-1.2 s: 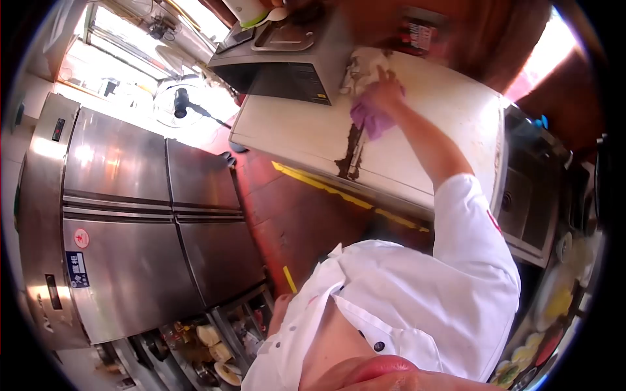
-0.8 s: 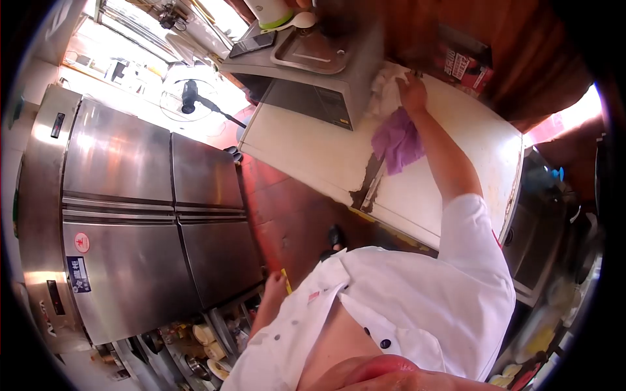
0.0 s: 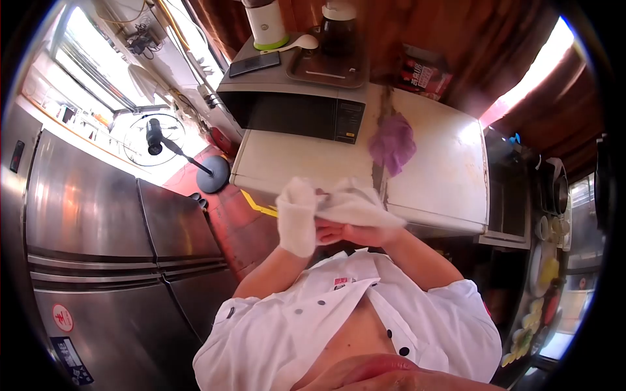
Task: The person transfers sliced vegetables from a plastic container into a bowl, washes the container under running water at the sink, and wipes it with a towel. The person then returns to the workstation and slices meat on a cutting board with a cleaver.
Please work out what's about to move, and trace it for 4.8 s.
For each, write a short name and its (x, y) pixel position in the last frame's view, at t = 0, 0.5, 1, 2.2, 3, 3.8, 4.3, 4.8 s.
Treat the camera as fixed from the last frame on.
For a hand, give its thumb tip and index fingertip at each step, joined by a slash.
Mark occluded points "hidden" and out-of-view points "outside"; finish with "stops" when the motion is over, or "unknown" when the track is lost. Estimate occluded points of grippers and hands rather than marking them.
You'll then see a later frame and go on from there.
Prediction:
white towel: (323, 208) (309, 225) (344, 235) (459, 187) (412, 127) hidden hidden hidden
left hand: (311, 194)/(314, 191) (323, 229)/(308, 204) (353, 256)/(360, 235) (444, 181)/(438, 164) (344, 314)/(343, 310) (448, 361)/(452, 359) outside outside
right hand: (341, 215)/(316, 206) (310, 197)/(300, 200) (336, 236)/(345, 225) (460, 198)/(438, 200) (397, 274)/(390, 275) (354, 346)/(350, 345) outside outside

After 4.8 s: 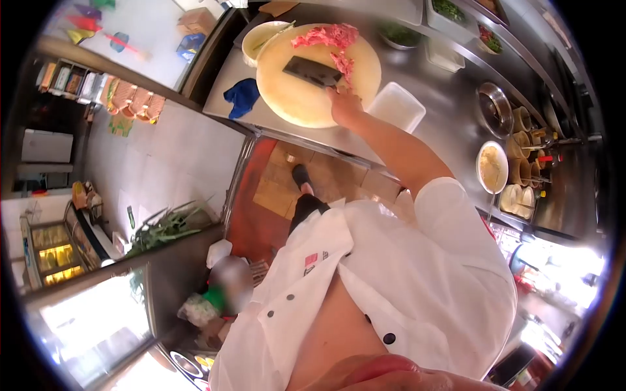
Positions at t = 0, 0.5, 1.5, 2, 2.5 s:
cleaver with wooden handle: (313, 72) (311, 71) (345, 59) (340, 35) (327, 64)
small pile of raw meat slices: (342, 66) (342, 66) (348, 50) (348, 43) (348, 37)
left hand: (273, 263)/(273, 260) (230, 163)/(232, 162) (283, 201)/(283, 205) (282, 198)/(282, 202) (283, 197)/(282, 200)
right hand: (334, 107)/(330, 92) (335, 91)/(331, 76) (373, 61)/(377, 62) (367, 37)/(370, 35) (358, 65)/(363, 64)

